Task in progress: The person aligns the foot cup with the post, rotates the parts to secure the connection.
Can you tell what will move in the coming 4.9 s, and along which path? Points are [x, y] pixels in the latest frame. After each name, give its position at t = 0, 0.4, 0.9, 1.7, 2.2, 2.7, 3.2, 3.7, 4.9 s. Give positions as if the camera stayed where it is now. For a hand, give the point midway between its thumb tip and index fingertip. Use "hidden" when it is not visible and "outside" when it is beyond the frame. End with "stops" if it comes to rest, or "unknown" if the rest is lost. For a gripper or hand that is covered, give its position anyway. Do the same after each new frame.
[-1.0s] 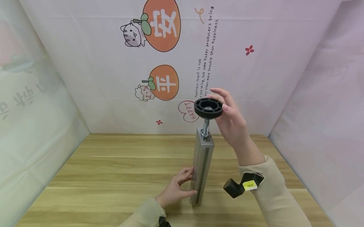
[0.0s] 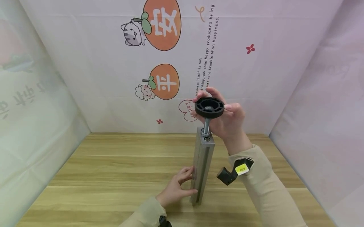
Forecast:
right hand: [220, 99] [218, 102] [214, 105] [210, 106] [208, 105] [217, 96] [217, 98] [217, 99] [215, 101]

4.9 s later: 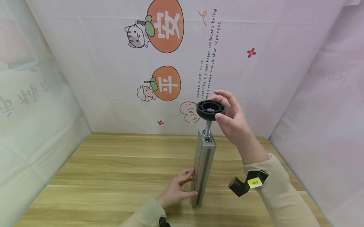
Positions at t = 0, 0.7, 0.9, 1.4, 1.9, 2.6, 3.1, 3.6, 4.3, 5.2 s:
black foot cup with threaded stem: [210, 111] [211, 111] [211, 111] [212, 112] [211, 112] [212, 111] [212, 111] [213, 112] [212, 113] [230, 129]
silver aluminum post: [203, 168] [203, 169] [203, 168] [203, 169] [203, 169] [203, 169] [203, 169] [203, 169] [202, 169] [187, 158]
left hand: [200, 179] [200, 179] [200, 179] [200, 179] [200, 179] [200, 180] [200, 180] [200, 179] [198, 179] [176, 169]
right hand: [218, 104] [214, 107] [215, 105] [220, 99] [219, 103] [221, 103] [215, 106] [213, 107] [209, 111] [231, 128]

